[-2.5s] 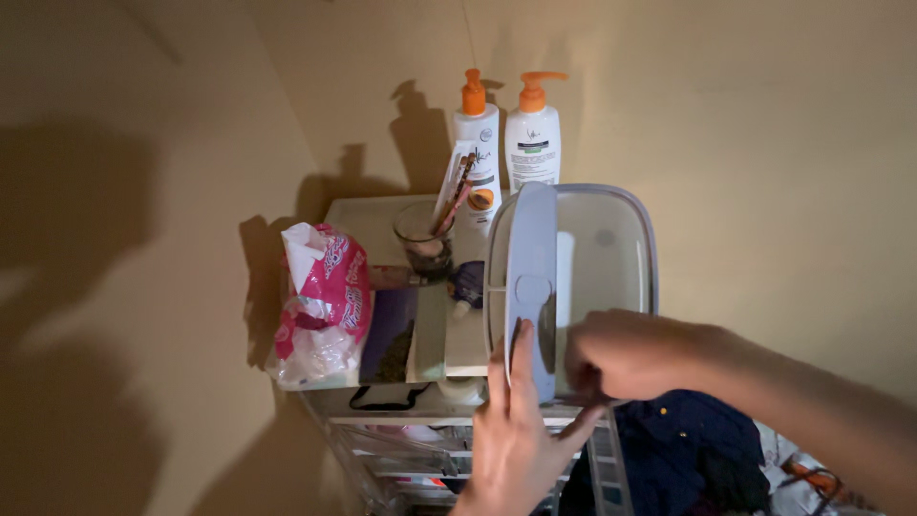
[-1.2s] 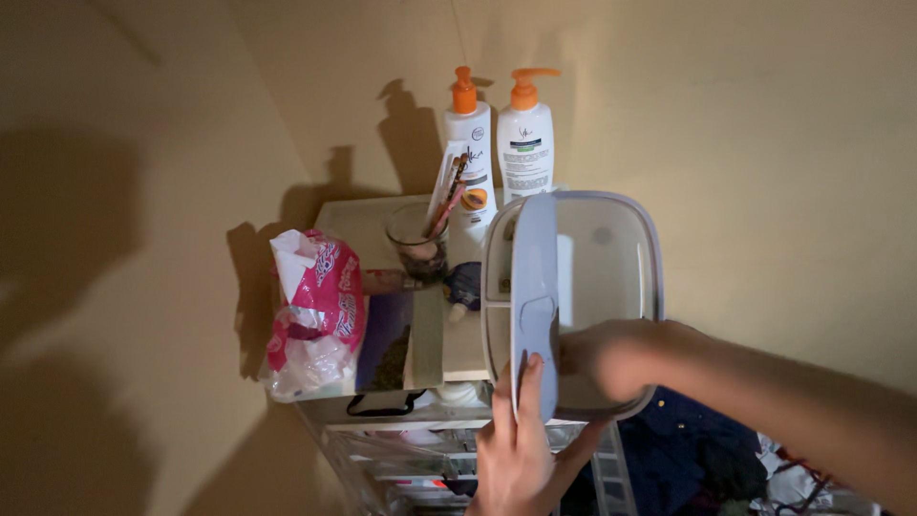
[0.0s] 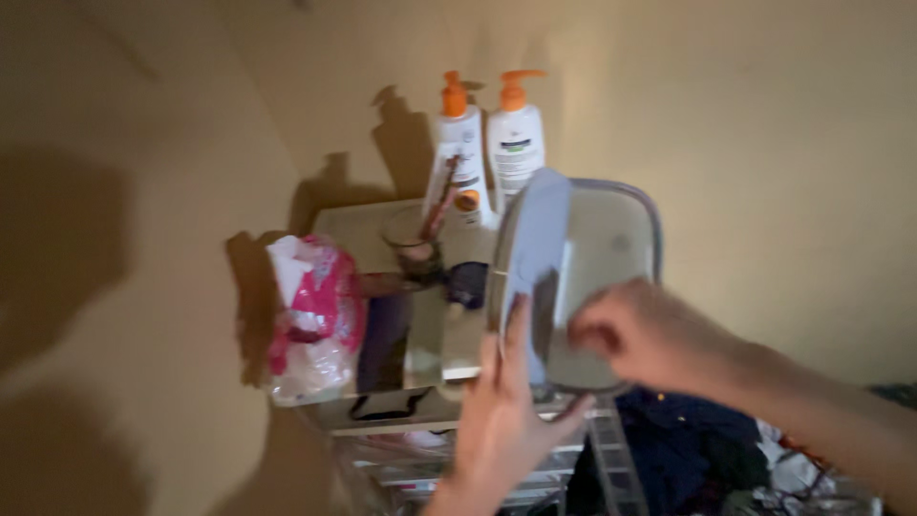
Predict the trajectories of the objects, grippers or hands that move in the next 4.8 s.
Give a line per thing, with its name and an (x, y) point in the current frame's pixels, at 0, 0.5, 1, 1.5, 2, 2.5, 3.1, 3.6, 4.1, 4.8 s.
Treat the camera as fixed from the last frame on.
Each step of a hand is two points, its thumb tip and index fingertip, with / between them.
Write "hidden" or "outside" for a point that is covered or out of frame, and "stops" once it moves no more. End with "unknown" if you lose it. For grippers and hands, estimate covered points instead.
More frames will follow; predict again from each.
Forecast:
white organizer box with gray-blue lid: (576, 284) (554, 276) (464, 249) (464, 249) (464, 249) (464, 249) (464, 249) (464, 249) (464, 249) (567, 249)
dirty crumpled tissue: hidden (754, 351) outside outside hidden hidden hidden hidden hidden hidden
clean white tissue: hidden hidden hidden hidden hidden hidden hidden (325, 86) (546, 189) (540, 205)
pink plastic tissue pack: (312, 318) (312, 318) (312, 318) (312, 318) (312, 318) (312, 318) (238, 357) (262, 263) stops
left hand: (588, 401)/(511, 295) (607, 356)/(584, 245) outside outside outside (641, 290)/(613, 262) (350, 342)/(285, 311) (354, 263)/(308, 223) (574, 251)/(573, 224) (491, 212)/(472, 182)
right hand: (595, 348)/(578, 342) (805, 360)/(785, 338) outside outside outside (671, 203)/(650, 178) (204, 286)/(227, 272) (360, 71)/(365, 18) (610, 230)/(590, 213) (516, 283)/(507, 254)

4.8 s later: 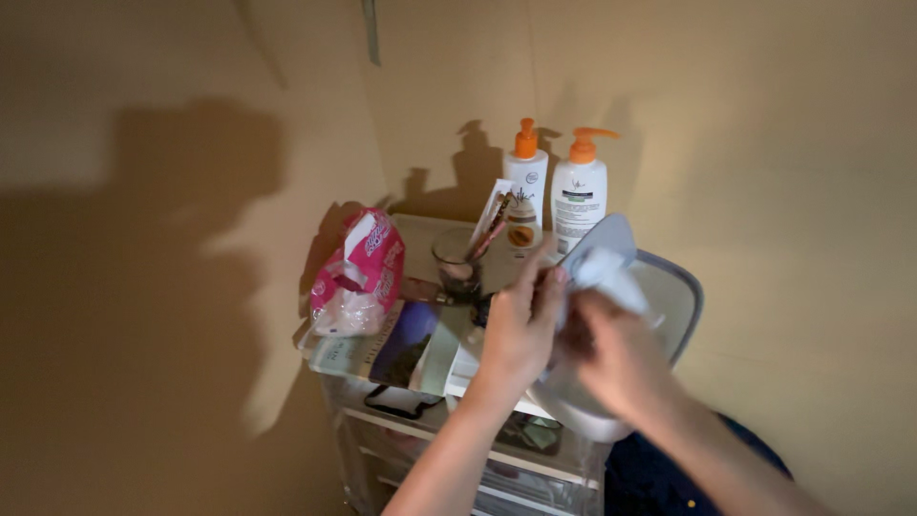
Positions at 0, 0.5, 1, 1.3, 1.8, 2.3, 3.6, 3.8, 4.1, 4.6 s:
white organizer box with gray-blue lid: (630, 327) (589, 295) (598, 296) (615, 310) (575, 287) (575, 287) (567, 302) (561, 306) (574, 298) (564, 295)
clean white tissue: (609, 280) hidden hidden hidden (589, 306) (608, 327) (607, 242) (586, 211) (562, 231) hidden
left hand: (560, 274)/(551, 243) (536, 283)/(526, 250) (536, 291)/(521, 250) (548, 301)/(547, 266) (568, 320)/(556, 276) (587, 362)/(564, 334) (593, 385)/(494, 290) (594, 388)/(497, 293) (591, 388)/(496, 295) (597, 384)/(522, 296)
right hand: (567, 344)/(566, 315) (578, 336)/(566, 315) (532, 331)/(550, 302) (556, 359)/(559, 316) (611, 327)/(642, 289) (618, 342)/(629, 308) (578, 296)/(569, 288) (589, 229)/(586, 209) (534, 281)/(528, 271) (616, 309)/(600, 290)

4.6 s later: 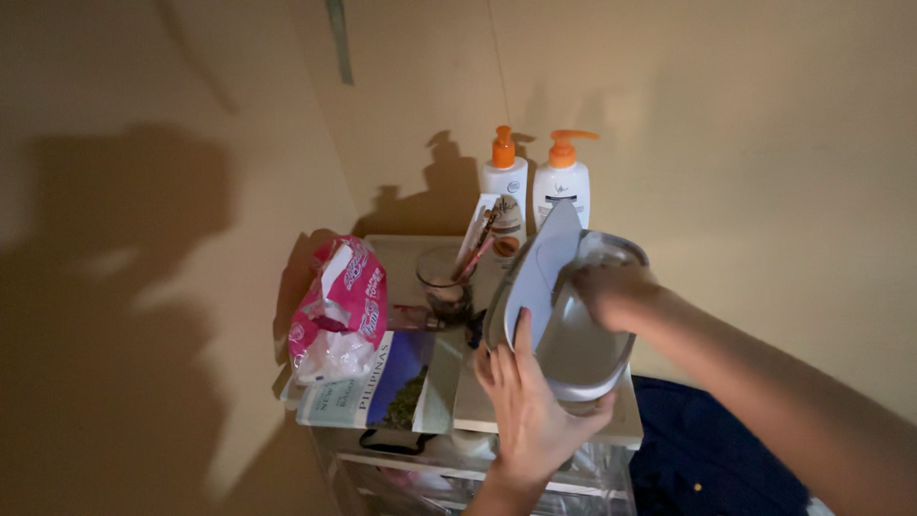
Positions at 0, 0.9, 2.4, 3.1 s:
white organizer box with gray-blue lid: (566, 308) (560, 329) (566, 333) (565, 325)
left hand: (605, 391)/(518, 312) (614, 429)/(529, 391) (610, 442)/(531, 407) (609, 418)/(546, 374)
right hand: (604, 305)/(585, 288) (593, 422)/(590, 419) (583, 434)/(564, 433) (612, 392)/(584, 377)

